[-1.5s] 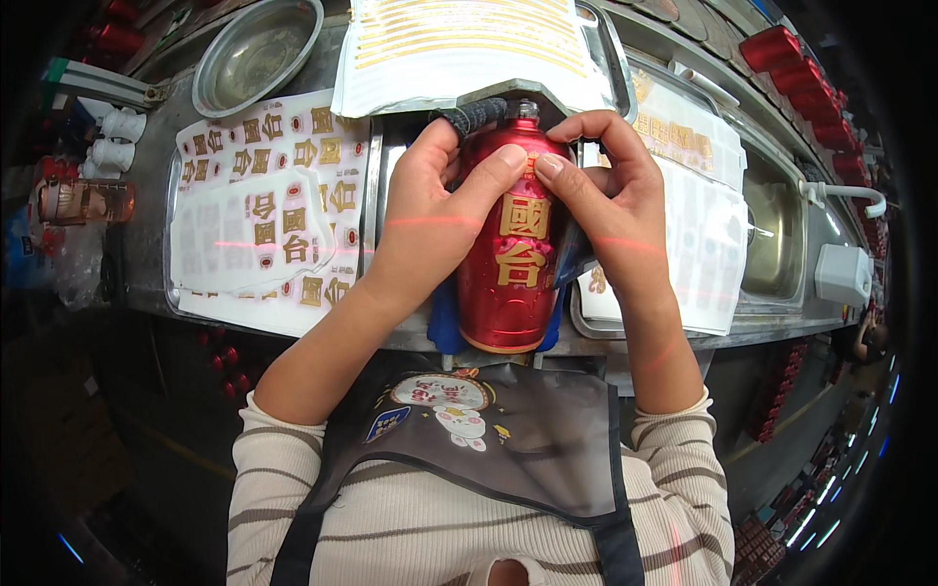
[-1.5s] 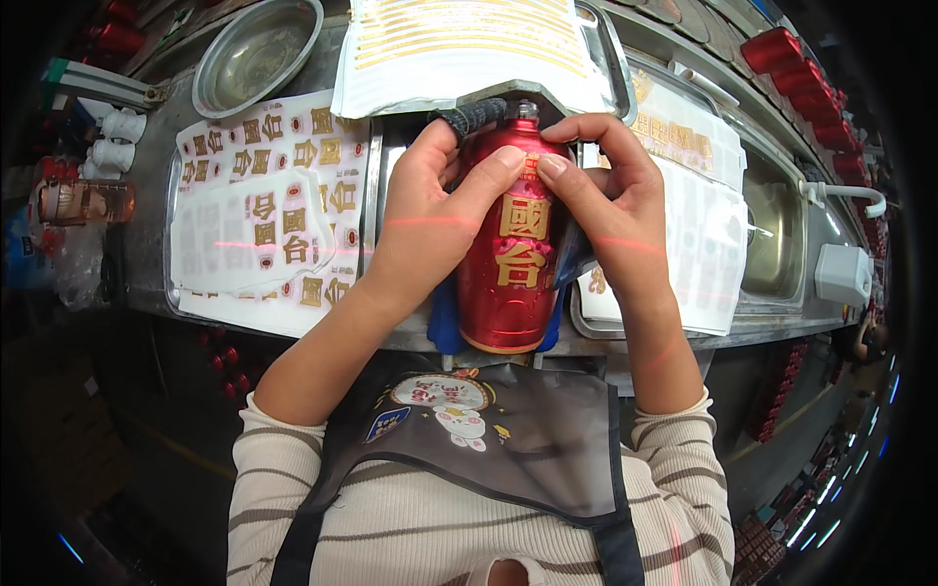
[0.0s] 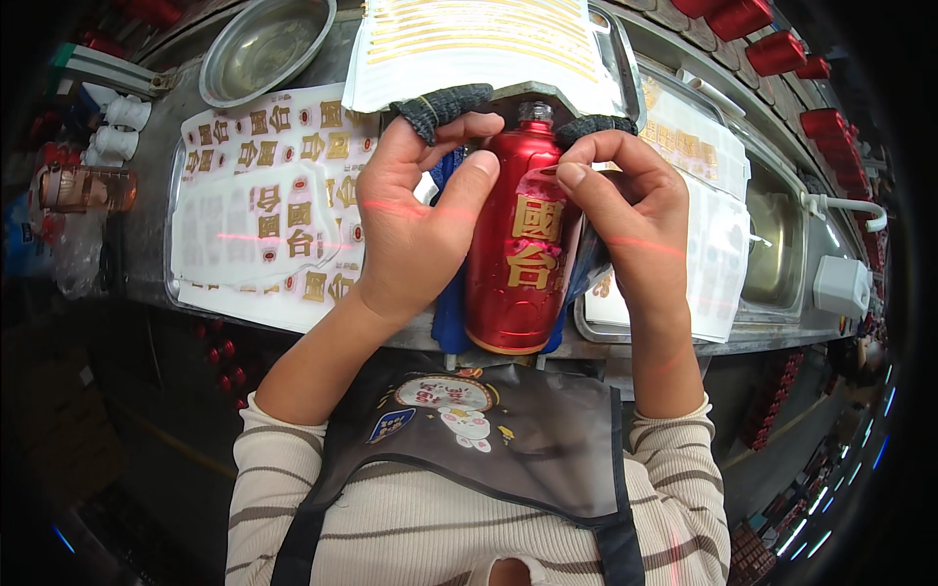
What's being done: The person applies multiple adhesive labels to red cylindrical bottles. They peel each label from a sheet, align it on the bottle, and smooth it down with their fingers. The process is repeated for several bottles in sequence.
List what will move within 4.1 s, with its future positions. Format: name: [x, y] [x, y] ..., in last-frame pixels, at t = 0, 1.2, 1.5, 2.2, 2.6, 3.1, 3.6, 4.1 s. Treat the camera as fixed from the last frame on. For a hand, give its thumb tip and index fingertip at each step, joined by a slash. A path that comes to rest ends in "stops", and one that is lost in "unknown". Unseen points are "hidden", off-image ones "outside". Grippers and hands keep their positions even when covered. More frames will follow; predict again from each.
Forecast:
left hand: [486, 157]/[477, 108] [539, 177]/[526, 107] [541, 162]/[529, 112] [533, 163]/[521, 115] [523, 161]/[520, 107] [529, 168]/[518, 104] [523, 156]/[515, 103] [541, 155]/[519, 115]
right hand: [560, 165]/[559, 168] [556, 153]/[555, 154] [558, 153]/[556, 150] [559, 158]/[558, 160] [557, 157]/[557, 156] [556, 154]/[557, 149] [557, 146]/[561, 125] [555, 169]/[566, 144]

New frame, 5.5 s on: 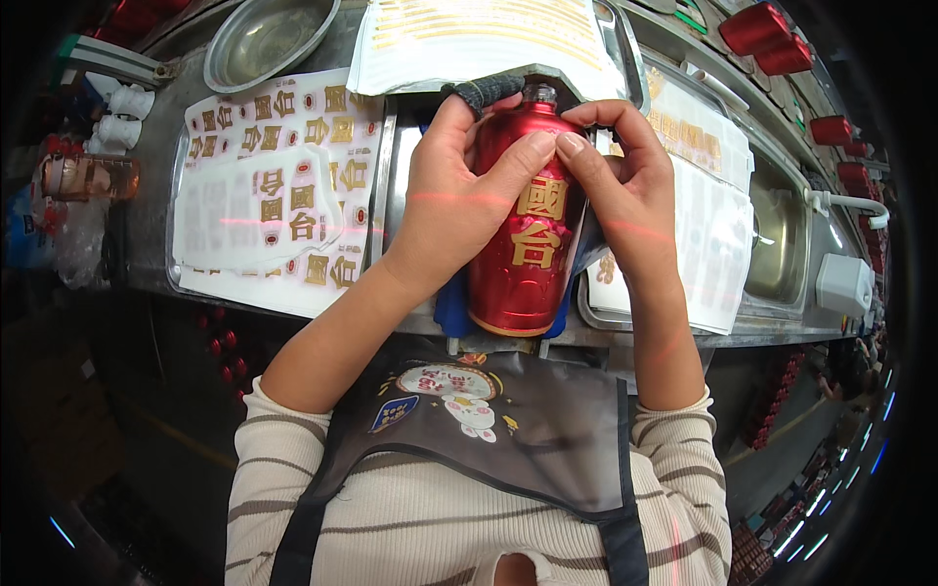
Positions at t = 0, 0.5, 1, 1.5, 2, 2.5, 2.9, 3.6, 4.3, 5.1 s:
blue scraper card: [589, 245] [580, 277] [581, 276] [582, 266] [581, 284] [590, 314] [573, 316] [587, 307] [572, 314] [571, 286]
left hand: [550, 136]/[523, 100] [540, 199]/[487, 113] [542, 198]/[494, 109] [548, 166]/[516, 117] [544, 194]/[502, 130] [525, 240]/[489, 161] [538, 236]/[494, 156] [517, 223]/[490, 167] [530, 241]/[495, 170] [528, 190]/[492, 127]
right hand: [563, 135]/[569, 120] [558, 192]/[586, 132] [558, 183]/[590, 123] [562, 169]/[584, 124] [561, 197]/[588, 128] [569, 235]/[595, 151] [549, 227]/[595, 148] [574, 220]/[600, 150] [566, 220]/[594, 150] [560, 184]/[587, 144]

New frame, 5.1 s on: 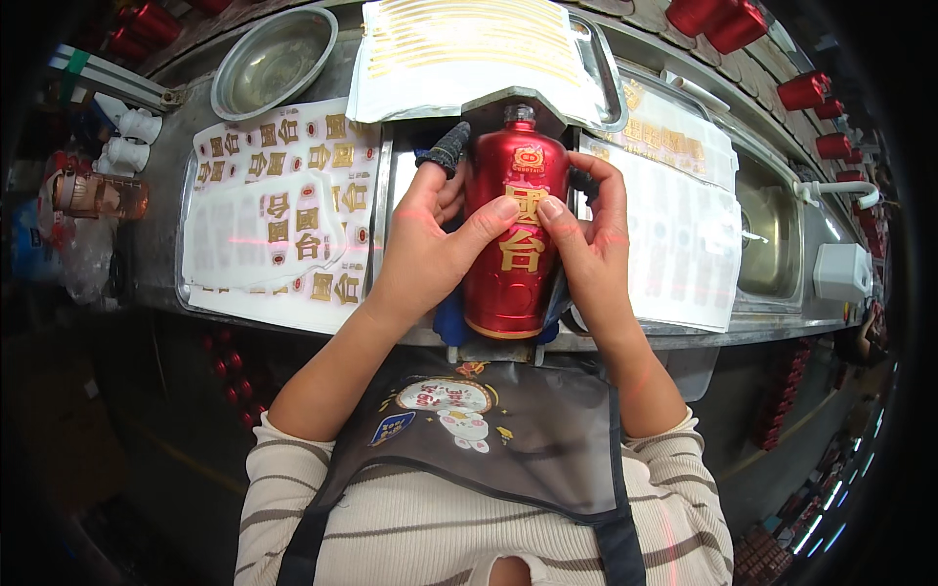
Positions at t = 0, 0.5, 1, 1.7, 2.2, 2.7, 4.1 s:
blue scraper card: [560, 293] [561, 286] [594, 245] [600, 161] [609, 201] [516, 257] [591, 248]
left hand: [512, 203]/[479, 148] [530, 177]/[499, 152] [509, 264]/[471, 200] [517, 240]/[505, 182] [523, 229]/[504, 193] [456, 279]/[451, 233] [481, 275]/[485, 230]
right hand: [543, 197]/[568, 158] [544, 185]/[568, 154] [590, 240]/[620, 188] [592, 142]/[606, 125] [607, 181]/[622, 159] [524, 297]/[501, 287] [591, 227]/[608, 219]

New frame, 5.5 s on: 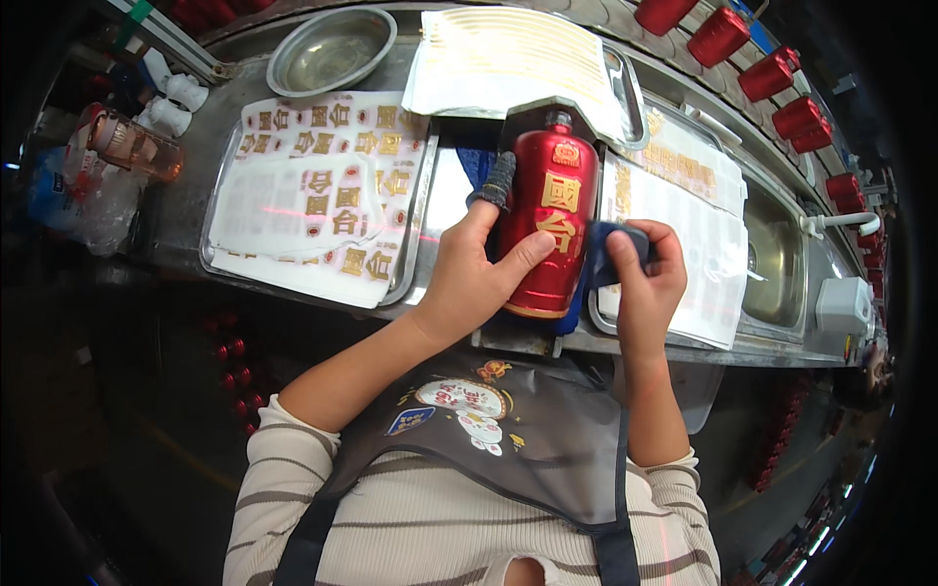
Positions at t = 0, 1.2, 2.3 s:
blue scraper card: [614, 252] [717, 344] [746, 411]
gold patterned strip label: hidden [698, 264] [680, 341]
left hand: [548, 237]/[522, 221] [456, 193]/[461, 167] [607, 342]/[603, 323]
right hand: [608, 239]/[624, 230] [718, 300]/[723, 291] [738, 341]/[756, 342]

